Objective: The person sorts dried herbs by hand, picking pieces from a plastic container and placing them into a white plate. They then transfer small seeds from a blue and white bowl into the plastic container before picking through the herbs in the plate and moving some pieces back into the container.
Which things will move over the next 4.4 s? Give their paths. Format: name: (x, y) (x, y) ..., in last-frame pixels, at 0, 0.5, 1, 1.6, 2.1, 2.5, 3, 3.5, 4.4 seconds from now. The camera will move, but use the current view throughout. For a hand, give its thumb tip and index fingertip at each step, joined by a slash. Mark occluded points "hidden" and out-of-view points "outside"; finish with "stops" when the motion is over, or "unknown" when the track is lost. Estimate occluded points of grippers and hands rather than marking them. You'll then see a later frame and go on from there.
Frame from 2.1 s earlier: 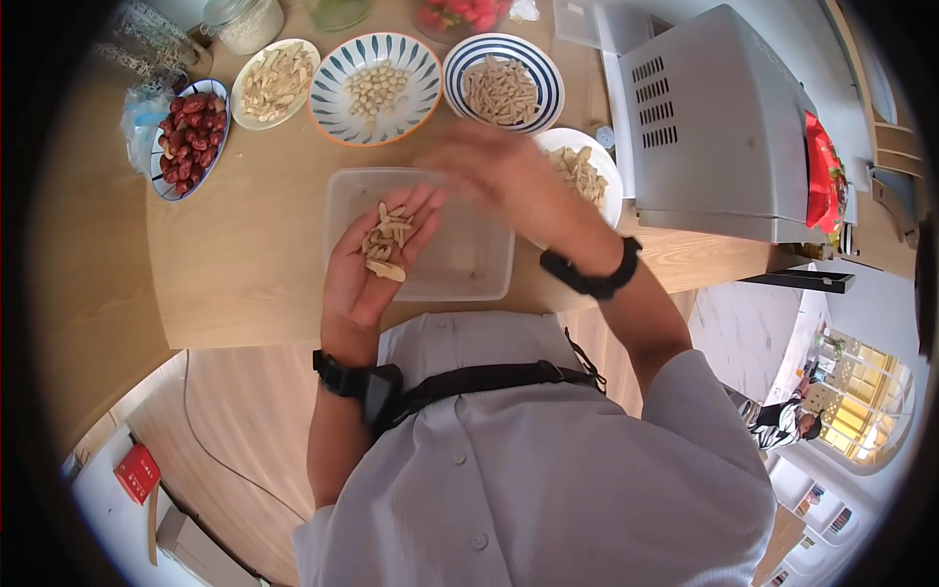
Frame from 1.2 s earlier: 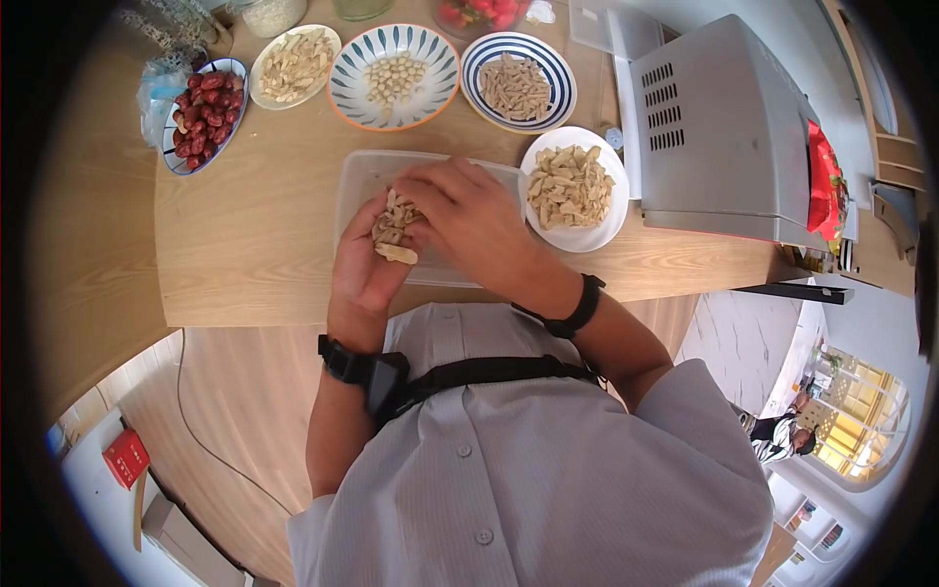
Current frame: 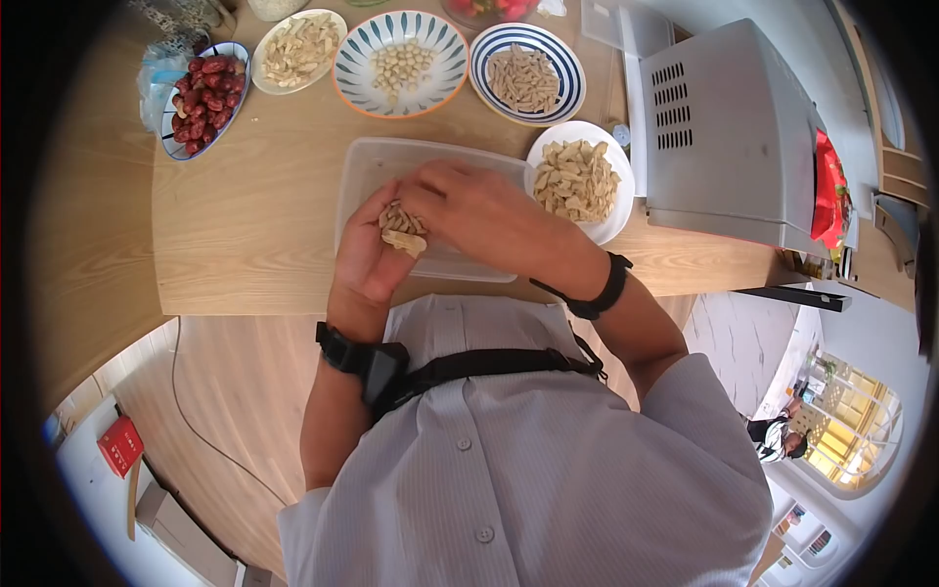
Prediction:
left hand: (388, 181)/(416, 172) (389, 181)/(420, 172) (392, 178)/(436, 165) (397, 170)/(448, 157) (386, 168)/(440, 154) (382, 164)/(437, 150) (383, 177)/(435, 164) (383, 181)/(441, 169) (377, 172)/(415, 166)
right hand: (433, 225)/(416, 204) (444, 214)/(419, 196) (444, 195)/(439, 180) (487, 135)/(484, 128) (539, 69)/(533, 62) (519, 88)/(512, 70) (463, 201)/(444, 184) (472, 203)/(460, 193) (430, 207)/(420, 187)

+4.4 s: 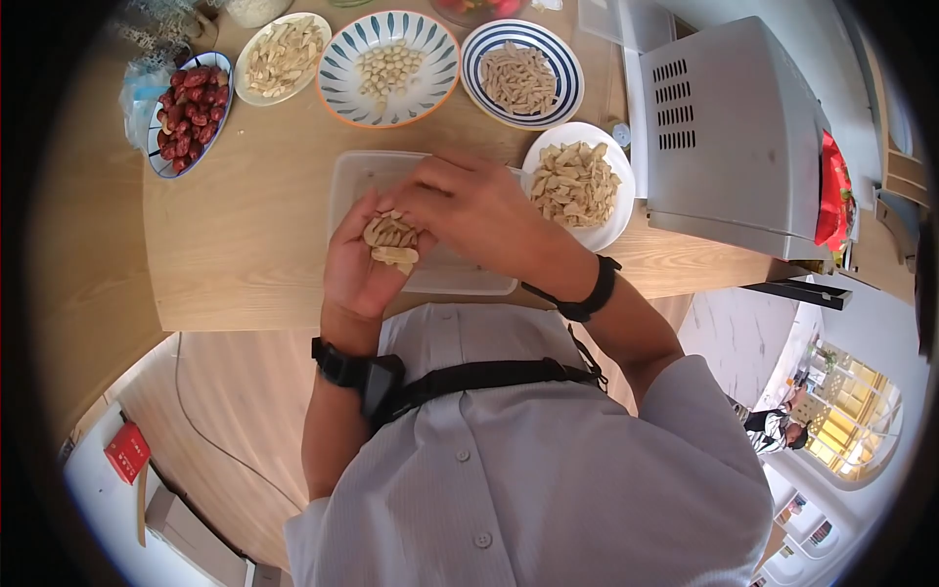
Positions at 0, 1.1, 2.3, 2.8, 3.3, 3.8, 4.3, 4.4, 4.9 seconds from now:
handful of dried herb pieces: (392, 239) (385, 233) (393, 234) (387, 252) (383, 243) (378, 223) (393, 222) (393, 223) (394, 232)
left hand: (366, 189)/(405, 181) (369, 191)/(419, 167) (370, 190)/(422, 167) (352, 191)/(413, 176) (343, 184)/(412, 163) (337, 184)/(403, 154) (338, 181)/(424, 158) (333, 181)/(423, 160) (333, 188)/(432, 166)
right hand: (422, 226)/(410, 206) (423, 240)/(412, 233) (617, 180)/(617, 174) (404, 242)/(384, 232) (415, 243)/(395, 230) (406, 271)/(392, 253) (601, 185)/(600, 171) (597, 183)/(596, 169) (399, 254)/(379, 247)

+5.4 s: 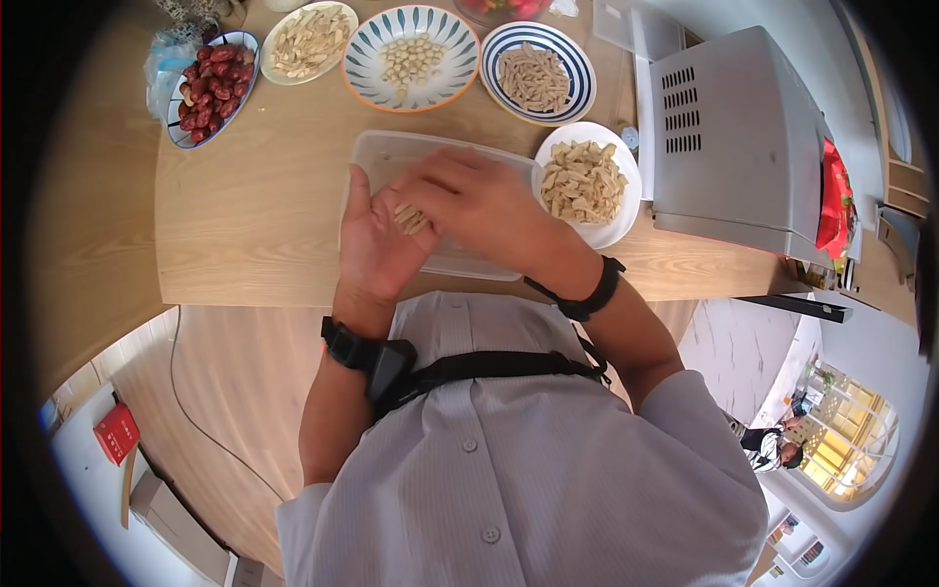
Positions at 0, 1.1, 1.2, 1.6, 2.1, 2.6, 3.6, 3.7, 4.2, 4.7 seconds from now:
left hand: (355, 168)/(436, 162) (367, 155)/(460, 150) unknown
right hand: (431, 213)/(410, 201) (622, 175)/(621, 165) (623, 170)/(619, 158) (467, 204)/(447, 189) (465, 208)/(444, 193) (464, 201)/(449, 185) (540, 94)/(541, 90) (549, 86)/(549, 79) (448, 196)/(438, 180) (450, 200)/(433, 180)

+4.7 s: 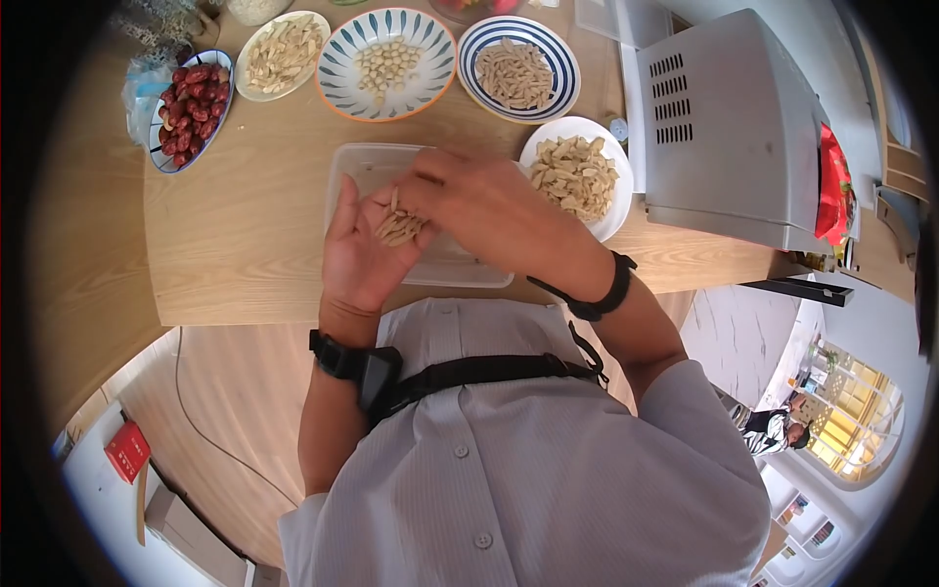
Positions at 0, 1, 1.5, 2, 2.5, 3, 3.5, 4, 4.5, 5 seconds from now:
handful of dried herb pieces: (399, 222) (393, 212) (401, 226) (472, 130) (503, 63) hidden hidden hidden hidden hidden
left hand: (343, 177)/(422, 169) (344, 166)/(424, 149) (365, 174)/(433, 163) (467, 86)/(506, 89) (486, 29)/(525, 56) (483, 12)/(521, 44) (455, 9)/(513, 34) (239, 166)/(272, 143) (331, 199)/(336, 174) (324, 207)/(336, 183)
right hand: (431, 215)/(412, 196) (524, 205)/(518, 182) (438, 230)/(427, 216) (509, 140)/(493, 121) (560, 59)/(551, 42) (563, 61)/(553, 43) (573, 87)/(568, 74) (526, 246)/(540, 193) (526, 218)/(537, 163) (528, 215)/(534, 168)

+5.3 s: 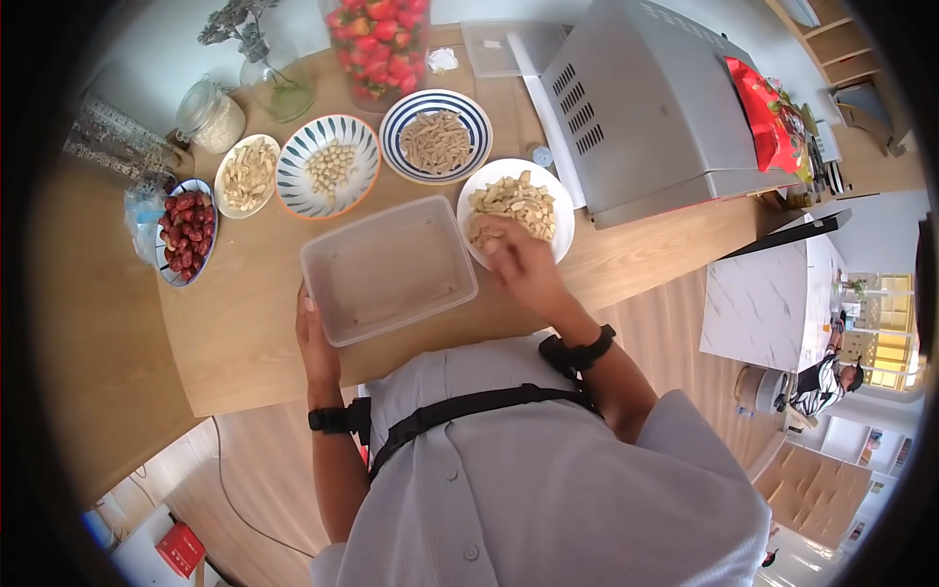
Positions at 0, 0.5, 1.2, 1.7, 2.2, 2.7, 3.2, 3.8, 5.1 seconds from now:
white plate: (516, 214) (516, 214) (517, 218) (518, 220) (518, 226) (523, 221) (508, 212) (445, 212) (379, 234)
right hand: (489, 248)/(483, 223) (578, 236)/(580, 229) (564, 229)/(562, 230) (566, 231)/(562, 226) (566, 238)/(561, 232) (575, 235)/(568, 228) (571, 222)/(564, 214) (517, 207)/(509, 199) (447, 243)/(448, 226)

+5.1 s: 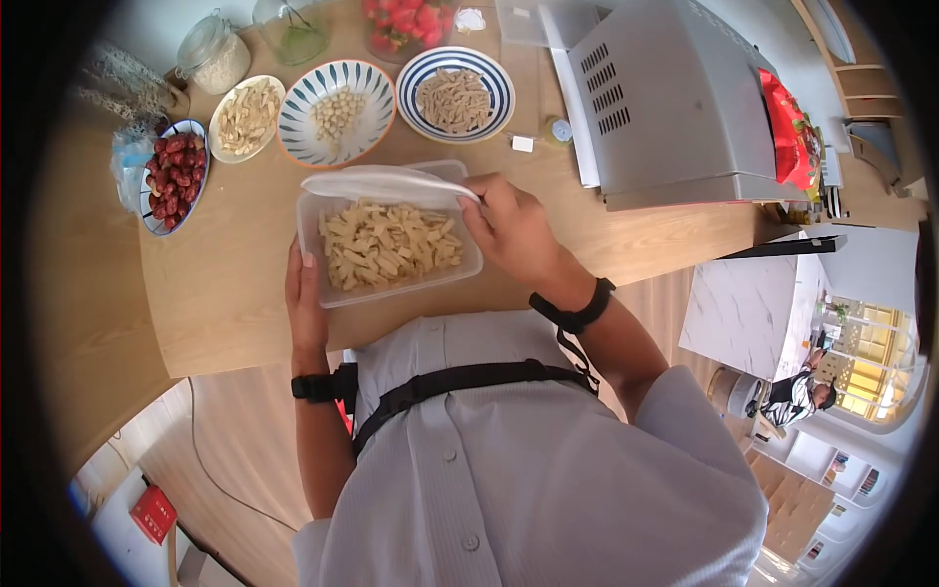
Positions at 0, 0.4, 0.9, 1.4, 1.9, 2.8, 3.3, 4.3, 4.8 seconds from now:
white plate: (390, 186) (397, 178) (515, 126) (556, 193) (533, 199) (516, 187) stops
orange-rimmed bowl with blue petal pattern: (336, 113) (336, 113) (336, 113) (336, 113) (336, 113) (336, 113) (336, 113) (348, 94) (345, 198)
right hand: (464, 204)/(469, 186) (503, 192)/(504, 173) (592, 178)/(600, 165) (618, 223)/(615, 215) (588, 222)/(584, 217) (566, 170)/(560, 175) (468, 72)/(467, 63) (407, 52)/(409, 40) (408, 169)/(393, 156)

